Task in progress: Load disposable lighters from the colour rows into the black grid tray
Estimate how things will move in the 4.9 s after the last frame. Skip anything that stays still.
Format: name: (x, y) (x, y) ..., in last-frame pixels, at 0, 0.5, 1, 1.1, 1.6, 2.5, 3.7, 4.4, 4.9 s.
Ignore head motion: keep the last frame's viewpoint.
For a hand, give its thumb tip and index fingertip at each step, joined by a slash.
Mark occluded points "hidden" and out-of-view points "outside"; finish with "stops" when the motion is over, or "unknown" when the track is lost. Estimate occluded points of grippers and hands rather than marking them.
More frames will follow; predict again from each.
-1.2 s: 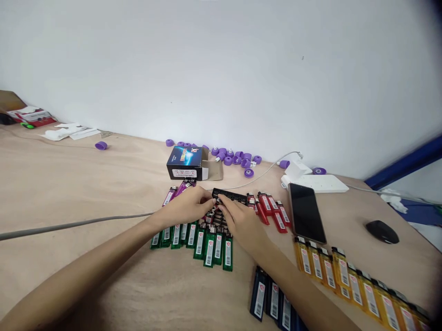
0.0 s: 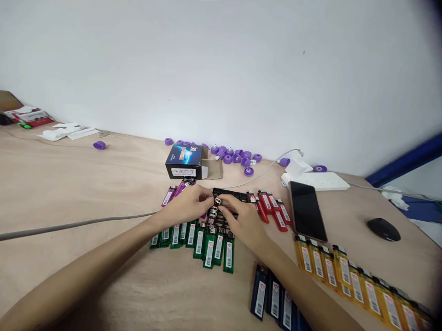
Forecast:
red disposable lighter: (253, 200) (253, 200) (253, 200) (253, 200) (253, 200) (253, 200) (254, 208) (243, 267) (243, 275)
left hand: (213, 201)/(211, 213) (212, 201)/(211, 211) (208, 200)/(212, 211) (207, 200)/(209, 212) (206, 202)/(208, 214) (206, 216)/(213, 209) unknown
right hand: (222, 206)/(213, 199) (222, 206)/(213, 200) (221, 211)/(210, 200) (222, 211)/(210, 201) (221, 211)/(211, 205) (210, 219)/(210, 205) (248, 207)/(255, 212) (250, 265)/(250, 276) (268, 219)/(270, 221)

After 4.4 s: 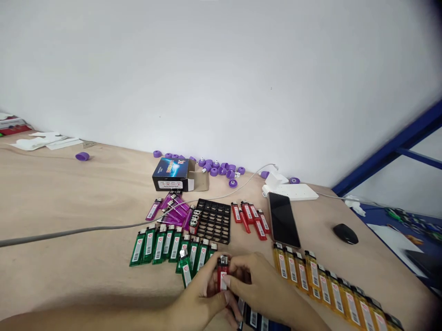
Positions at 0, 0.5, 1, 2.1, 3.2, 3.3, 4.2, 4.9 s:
red disposable lighter: (222, 276) (222, 282) (218, 270) (214, 279) (220, 291) (220, 290) (188, 204) (188, 203)
red disposable lighter: (244, 221) (247, 223) (228, 260) (219, 278) (226, 289) (225, 288) (193, 204) (192, 201)
red disposable lighter: hidden hidden hidden (247, 224) (230, 270) (230, 269) (200, 204) (199, 210)
left hand: (237, 292)/(236, 263) (239, 300)/(229, 288) (230, 274)/(231, 257) (235, 280)/(229, 274) (238, 284)/(242, 279) (238, 285)/(240, 282) (203, 210)/(198, 204) (202, 209)/(201, 205)
right hand: (231, 274)/(230, 285) (250, 228)/(251, 230) (232, 270)/(234, 284) (244, 235)/(250, 242) (226, 268)/(229, 268) (225, 269)/(229, 268) (205, 203)/(203, 207) (205, 214)/(200, 219)

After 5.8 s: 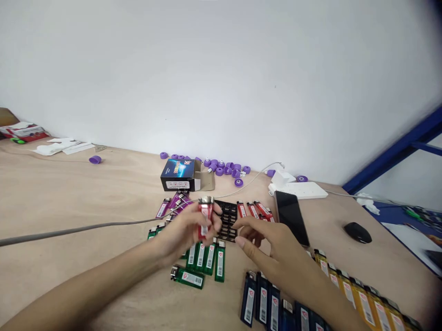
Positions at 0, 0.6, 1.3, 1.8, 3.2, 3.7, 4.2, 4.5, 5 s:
red disposable lighter: (203, 221) (229, 271) (216, 258) (216, 248) (196, 204) (195, 196) (198, 227) (215, 203) (214, 205)
red disposable lighter: (207, 219) (242, 267) (247, 249) (242, 243) (207, 205) (206, 206) hidden hidden hidden
left hand: (215, 222)/(219, 213) (245, 261)/(247, 261) (228, 231)/(229, 260) (239, 247)/(222, 256) (211, 202)/(205, 209) (200, 185)/(203, 195) (210, 208)/(203, 237) (210, 203)/(213, 206) (210, 201)/(210, 204)
right hand: (236, 237)/(231, 234) (239, 239)/(245, 253) (249, 222)/(247, 242) (242, 230)/(245, 239) (206, 210)/(208, 208) (207, 212)/(207, 210) (213, 212)/(210, 214) (224, 198)/(226, 198) (221, 200)/(217, 197)

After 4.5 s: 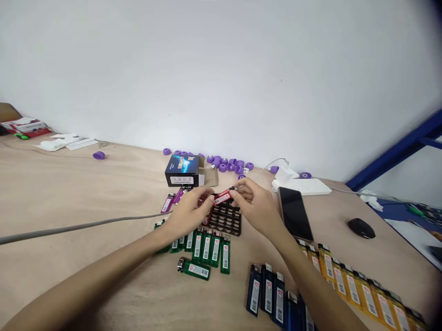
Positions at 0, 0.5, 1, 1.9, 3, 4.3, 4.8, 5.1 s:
red disposable lighter: (223, 197) (219, 199) (213, 195) stops
red disposable lighter: (247, 206) (247, 206) (247, 206) (247, 206) (247, 206) (247, 206) (249, 203) (259, 197)
left hand: (216, 197)/(218, 200) (215, 196)/(214, 200) (213, 198)/(215, 198) (212, 197)/(213, 203) (206, 195)/(212, 195) (236, 260)/(243, 268) unknown
right hand: (230, 192)/(231, 193) (225, 196)/(222, 192) (216, 195)/(211, 189) (217, 197)/(210, 189) (217, 198)/(210, 196) (254, 195)/(258, 195) (243, 205)/(247, 200) (251, 200)/(252, 197)

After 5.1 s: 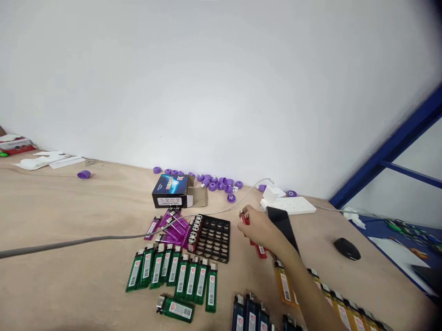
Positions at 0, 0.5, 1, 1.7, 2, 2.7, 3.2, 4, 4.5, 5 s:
red disposable lighter: (244, 220) (225, 322) (225, 323) (225, 316) (226, 321) (227, 330) (230, 230) (201, 223) (200, 219) hidden
red disposable lighter: (249, 223) (234, 324) outside (236, 327) outside outside (244, 241) (212, 230) (213, 230) (209, 210)
right hand: (239, 223)/(240, 219) (215, 317)/(220, 309) (227, 328)/(229, 316) (234, 302)/(224, 296) (230, 298)/(229, 308) (227, 315)/(230, 330) (236, 216)/(239, 234) (203, 210)/(202, 219) (207, 209)/(198, 214) (212, 207)/(209, 198)

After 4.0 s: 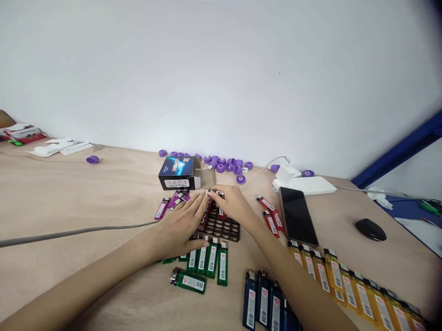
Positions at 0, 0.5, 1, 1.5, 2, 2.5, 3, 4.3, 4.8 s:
red disposable lighter: (222, 211) (223, 211) (218, 191) (212, 195) stops
red disposable lighter: (271, 224) (271, 224) (271, 224) (271, 224) (271, 224) (271, 224) (271, 224) (258, 245) (223, 328)
red disposable lighter: (277, 220) (277, 220) (277, 220) (277, 220) (277, 220) (277, 220) (277, 220) (265, 229) (236, 300)
left hand: (204, 239)/(213, 195) (204, 238)/(211, 196) (206, 235)/(214, 196) (203, 234)/(213, 197) (202, 234)/(211, 198) (202, 234)/(213, 197) (200, 232)/(212, 199) (213, 247)/(217, 200) unknown
right hand: (211, 191)/(211, 200) (215, 190)/(206, 195) (221, 188)/(217, 180) (213, 192)/(211, 194) (217, 196)/(208, 188) (220, 199)/(210, 183) (265, 193)/(266, 187) (251, 222)/(249, 227) (219, 280)/(221, 295)

